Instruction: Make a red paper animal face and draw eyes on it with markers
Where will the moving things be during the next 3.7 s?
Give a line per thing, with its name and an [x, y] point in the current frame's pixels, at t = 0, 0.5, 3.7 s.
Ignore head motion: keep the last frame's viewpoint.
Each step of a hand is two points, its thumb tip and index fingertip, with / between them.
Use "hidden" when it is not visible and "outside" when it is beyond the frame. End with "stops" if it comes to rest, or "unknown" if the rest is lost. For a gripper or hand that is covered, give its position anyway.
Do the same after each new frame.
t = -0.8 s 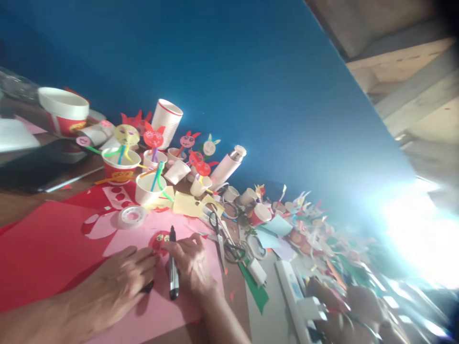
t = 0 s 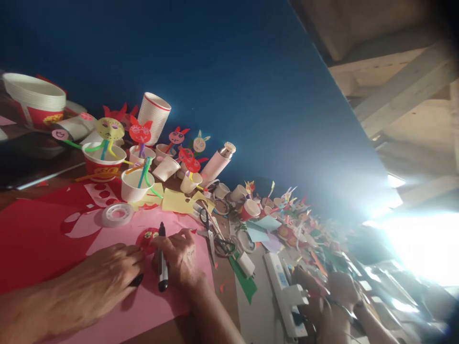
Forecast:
black and silver marker: [163, 258] [179, 251] [166, 258]
right hand: [156, 255]/[150, 245] [166, 244]/[161, 229] [157, 248]/[158, 240]

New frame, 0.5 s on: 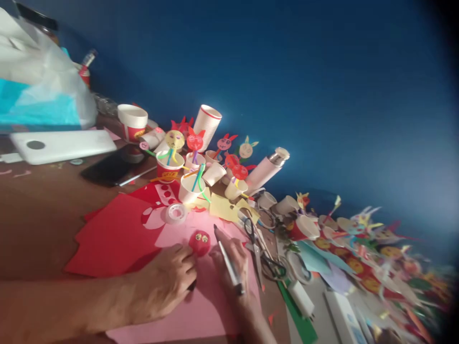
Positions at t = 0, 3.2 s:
black and silver marker: [229, 261] [215, 264]
right hand: [216, 251]/[212, 234] [208, 252]/[209, 243]

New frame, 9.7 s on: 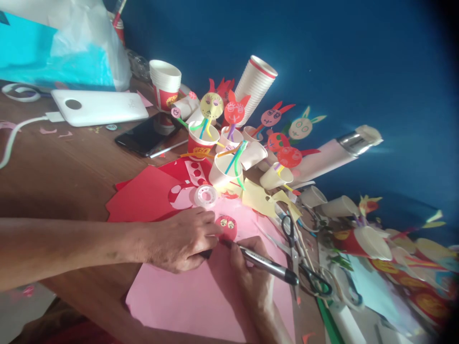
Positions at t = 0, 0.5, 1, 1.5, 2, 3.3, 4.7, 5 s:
black and silver marker: [265, 263] [265, 263] [265, 260] [267, 257] [269, 256] [266, 253] [271, 255] [272, 249]
left hand: [208, 251]/[208, 252] [208, 252]/[209, 252] [208, 250]/[210, 250] [210, 252]/[213, 251] [207, 250]/[208, 251] [207, 254]/[207, 252] [209, 249]/[212, 252] [208, 249]/[217, 254]
right hand: [237, 242]/[238, 252] [237, 241]/[238, 252] [235, 241]/[238, 251] [236, 238]/[238, 247] [243, 236]/[248, 232] [235, 241]/[236, 250] [247, 237]/[247, 237] [247, 235]/[245, 241]

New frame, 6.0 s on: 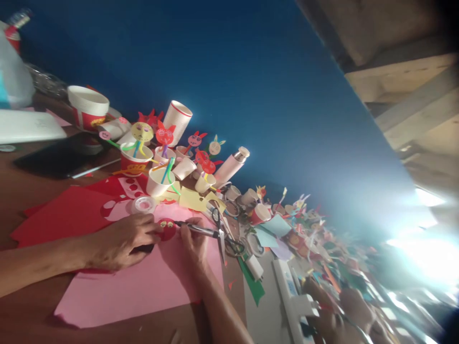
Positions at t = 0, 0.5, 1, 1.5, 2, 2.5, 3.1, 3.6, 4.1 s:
black and silver marker: [199, 229] [203, 236] [205, 236] [201, 235] [201, 237] [197, 245] [210, 237] [194, 253] [181, 264]
black marker cap: [144, 248] [149, 254] [149, 254] [149, 254] [148, 256] [147, 254] [148, 247] [151, 249] [151, 261]
left hand: [150, 242]/[161, 249] [151, 251]/[155, 252] [150, 250]/[153, 253] [151, 250]/[154, 253] [150, 250]/[158, 252] [149, 249]/[163, 248] [150, 245]/[159, 244] [155, 252]/[150, 254] [150, 265]/[144, 269]
right hand: [185, 226]/[188, 225] [183, 231]/[186, 238] [186, 229]/[189, 232] [181, 231]/[183, 238] [181, 230]/[182, 231] [189, 233]/[185, 226] [199, 231]/[194, 234] [178, 250]/[180, 254] [156, 264]/[156, 261]

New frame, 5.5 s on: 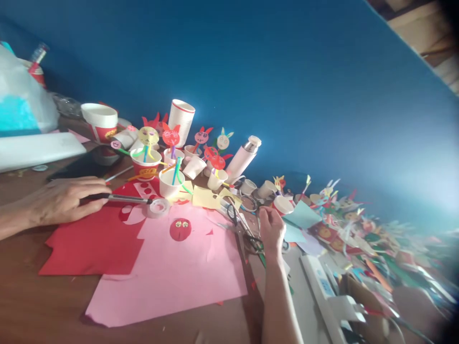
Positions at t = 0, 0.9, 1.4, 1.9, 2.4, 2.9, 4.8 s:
right hand: [262, 208]/[258, 209] [278, 203]/[273, 207] [242, 204]/[237, 206] [234, 210]/[234, 208] [244, 210]/[246, 208] [230, 210]/[227, 214] [190, 220]/[185, 236]

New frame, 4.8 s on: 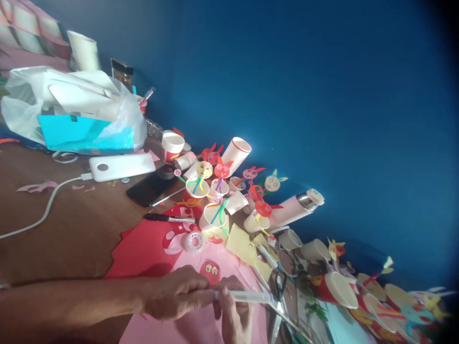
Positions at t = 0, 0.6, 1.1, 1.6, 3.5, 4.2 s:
white marker with lavender end: [244, 296] [247, 284] [240, 292] [233, 298] [243, 296] [231, 295]
lavender marker cap: [214, 295] [199, 306] stops
left hand: [218, 297]/[197, 313] [202, 311]/[202, 309] [200, 313]/[197, 309] [203, 313]/[196, 310] [205, 311]/[202, 309] [203, 316]/[201, 309]
right hand: [230, 284]/[218, 297] [227, 273]/[226, 277] unknown

